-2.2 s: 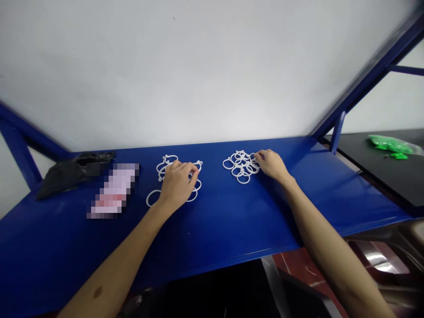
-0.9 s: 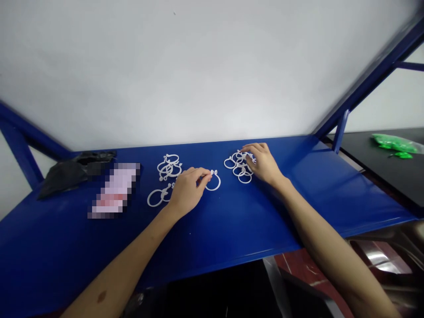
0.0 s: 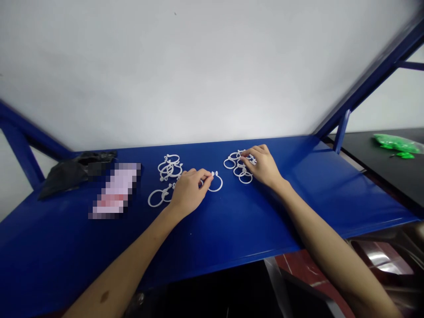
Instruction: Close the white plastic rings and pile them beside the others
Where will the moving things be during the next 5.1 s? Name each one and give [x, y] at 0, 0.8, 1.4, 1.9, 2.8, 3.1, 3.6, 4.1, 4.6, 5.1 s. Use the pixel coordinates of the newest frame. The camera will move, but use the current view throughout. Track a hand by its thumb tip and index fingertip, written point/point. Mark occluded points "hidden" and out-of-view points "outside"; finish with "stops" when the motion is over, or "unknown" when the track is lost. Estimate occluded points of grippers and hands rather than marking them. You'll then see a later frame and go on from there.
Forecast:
white plastic ring: [215, 183] [216, 186] [247, 164] hidden hidden hidden hidden hidden hidden hidden
white plastic ring: hidden hidden hidden [197, 170] [213, 185] [217, 185] [214, 186] [256, 168] [257, 174] [257, 175]
left hand: [210, 177]/[211, 180] [209, 182]/[212, 186] [186, 172]/[185, 174] [194, 165]/[193, 168] [211, 178]/[212, 180] [214, 179]/[216, 184] [206, 178]/[213, 167] [197, 184]/[203, 177] [195, 179]/[198, 180] [195, 173]/[196, 175]
right hand: [242, 157]/[241, 157] [219, 185]/[218, 191] [242, 158]/[240, 156] [232, 165]/[231, 162] [217, 185]/[218, 188] [221, 180]/[220, 184] [220, 186]/[217, 192] [254, 161]/[252, 162] [256, 169]/[253, 168] [243, 163]/[240, 162]

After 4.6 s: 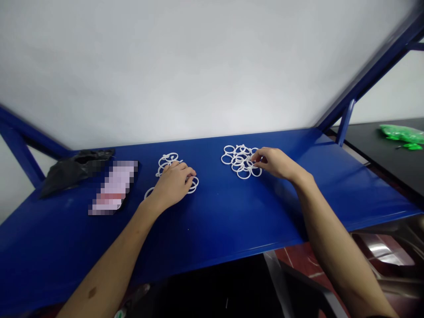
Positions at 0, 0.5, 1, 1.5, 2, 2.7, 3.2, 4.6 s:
white plastic ring: [193, 181] [196, 176] [211, 180] [215, 183] [268, 160] [265, 163] stops
white plastic ring: hidden hidden hidden hidden hidden [182, 166] [203, 172] [214, 185]
left hand: [193, 175]/[196, 177] [193, 169]/[194, 171] [211, 174]/[208, 169] [214, 178]/[213, 182] [185, 170]/[187, 165] [185, 166]/[184, 162] [200, 165]/[200, 164] [210, 179]/[216, 182]
right hand: [255, 164]/[252, 163] [240, 158]/[238, 157] [214, 180]/[215, 174] [217, 181]/[215, 186] [268, 156]/[265, 157] [262, 148]/[260, 144] [217, 183]/[211, 173] [219, 187]/[215, 189]

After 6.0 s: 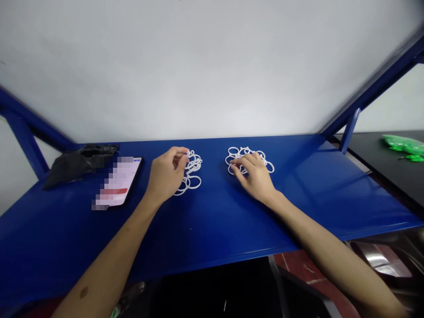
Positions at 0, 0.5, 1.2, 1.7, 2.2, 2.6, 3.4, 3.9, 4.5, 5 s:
white plastic ring: [189, 159] [218, 181] [244, 174] [238, 180] stops
white plastic ring: hidden hidden hidden hidden [192, 163] [201, 168] [215, 179] stops
left hand: [186, 156]/[189, 153] [216, 175]/[216, 174] [198, 171]/[196, 168] [201, 173]/[198, 174] [200, 165]/[198, 167] [194, 155]/[200, 161] [199, 166]/[202, 172] [210, 175]/[215, 167] [198, 170]/[200, 169] [212, 168]/[214, 171]
right hand: [234, 167]/[231, 164] [224, 179]/[224, 180] [245, 167]/[243, 168] [244, 165]/[242, 167] [233, 174]/[230, 174] [225, 182]/[220, 175] [220, 180]/[223, 177] [222, 179]/[224, 172] [223, 179]/[225, 177] [228, 179]/[223, 178]

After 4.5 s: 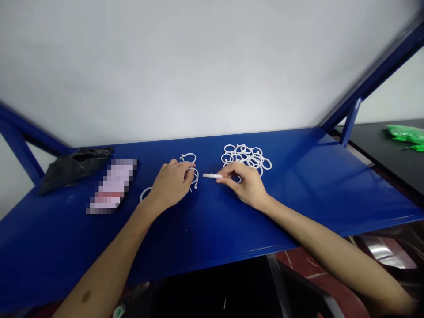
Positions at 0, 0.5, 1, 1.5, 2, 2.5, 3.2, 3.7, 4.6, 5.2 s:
white plastic ring: [212, 176] [211, 175] [215, 182] [242, 154] [231, 151] hidden hidden hidden hidden hidden
white plastic ring: hidden hidden [188, 170] [188, 170] [183, 165] [190, 161] [210, 179] [210, 180] [209, 182] [211, 186]
left hand: [194, 170]/[196, 168] [206, 168]/[209, 170] [210, 177]/[214, 177] [196, 171]/[197, 165] [185, 166]/[187, 166] [190, 160]/[194, 161] [207, 168]/[207, 172] [210, 174]/[210, 180] [207, 175]/[208, 183] [207, 180]/[207, 187]
right hand: [218, 178]/[220, 176] [223, 178]/[218, 178] [220, 181]/[220, 183] [246, 150]/[244, 152] [233, 147]/[232, 148] [231, 149]/[232, 151] [214, 174]/[211, 168] [217, 175]/[219, 179] [217, 180]/[219, 184] [217, 188]/[214, 190]

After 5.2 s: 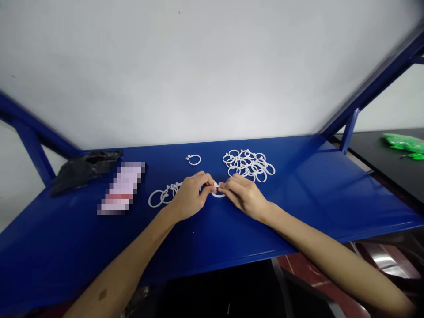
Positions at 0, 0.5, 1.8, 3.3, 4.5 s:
white plastic ring: [219, 190] [235, 167] hidden hidden hidden
white plastic ring: [198, 182] [198, 182] [209, 182] [233, 172] hidden
white plastic ring: [194, 160] [194, 160] [194, 160] [194, 160] [218, 174]
left hand: [213, 184]/[213, 191] [203, 174]/[206, 170] [211, 177]/[210, 181] [193, 171]/[195, 161] [211, 174]/[208, 177]
right hand: [223, 191]/[220, 194] [237, 163]/[238, 168] [216, 180]/[211, 175] [239, 165]/[239, 166] [219, 173]/[220, 168]

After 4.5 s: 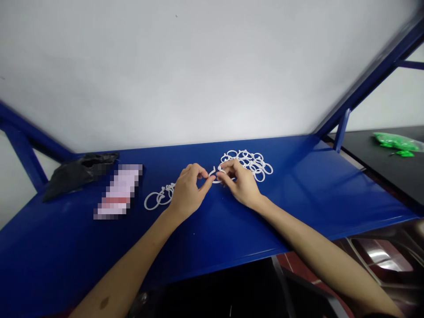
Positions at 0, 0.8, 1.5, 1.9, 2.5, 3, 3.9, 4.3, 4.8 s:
white plastic ring: [217, 175] [220, 179] [258, 159] hidden hidden hidden hidden hidden hidden
white plastic ring: hidden hidden [181, 186] [185, 187] [188, 187] [201, 186] [211, 183] [244, 160] hidden
white plastic ring: hidden hidden [179, 194] [179, 194] [179, 194] [179, 194] [179, 194] [179, 194] [185, 187]
left hand: [210, 175]/[207, 178] [209, 177]/[212, 178] [173, 183]/[177, 182] [180, 180]/[180, 184] [185, 180]/[183, 184] [202, 174]/[201, 175] [209, 175]/[209, 182] [184, 183]/[191, 174] [185, 180]/[182, 182]
right hand: [218, 174]/[219, 169] [222, 175]/[217, 177] [256, 154]/[254, 155] [246, 152]/[245, 152] [243, 153]/[243, 152] [203, 199]/[199, 193] [216, 184]/[209, 180] [242, 155]/[238, 156] [257, 153]/[257, 154]

